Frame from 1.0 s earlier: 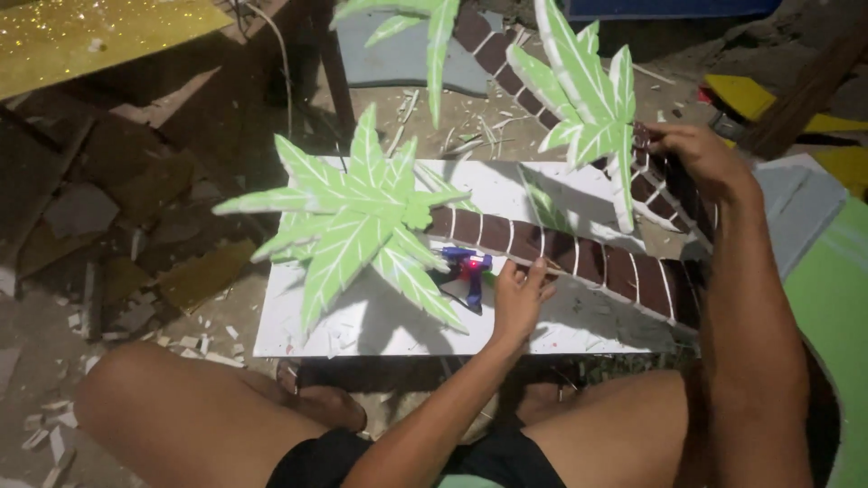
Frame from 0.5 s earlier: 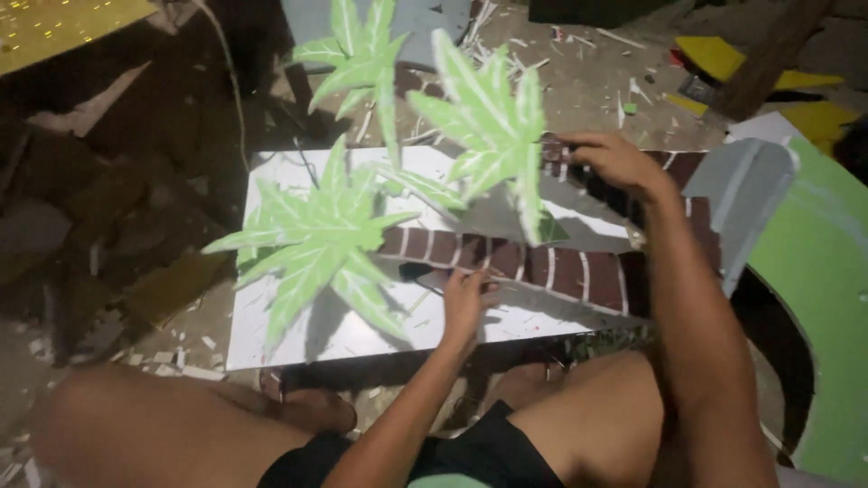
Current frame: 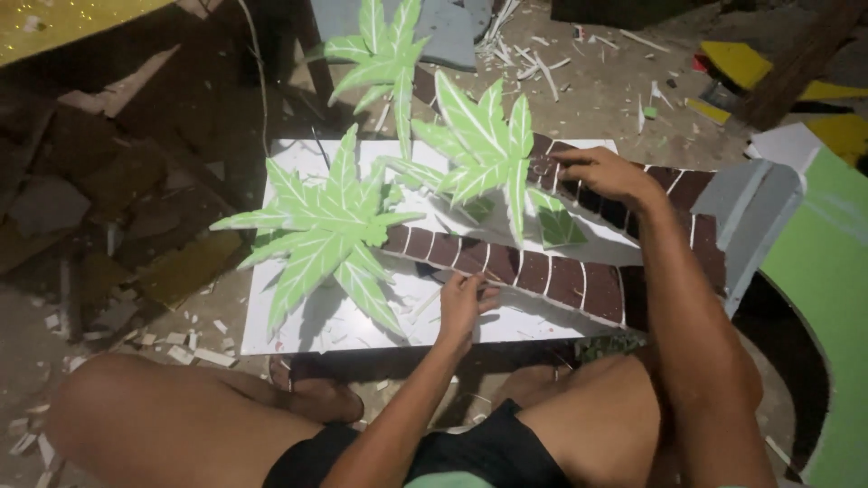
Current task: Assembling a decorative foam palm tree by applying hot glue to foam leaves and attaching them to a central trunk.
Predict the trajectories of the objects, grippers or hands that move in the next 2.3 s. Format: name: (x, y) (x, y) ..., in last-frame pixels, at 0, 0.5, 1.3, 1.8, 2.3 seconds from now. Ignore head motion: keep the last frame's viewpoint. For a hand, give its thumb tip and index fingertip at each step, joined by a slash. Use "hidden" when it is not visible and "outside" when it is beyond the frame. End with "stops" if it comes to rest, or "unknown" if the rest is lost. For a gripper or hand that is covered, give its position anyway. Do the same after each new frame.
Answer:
left hand: (483, 279)/(484, 273) (468, 321)/(469, 310) (437, 326)/(429, 292) (437, 329)/(429, 299) (460, 319)/(448, 287)
right hand: (560, 179)/(550, 162) (544, 193)/(550, 169) (538, 213)/(537, 161) (540, 209)/(539, 161) (546, 206)/(544, 159)

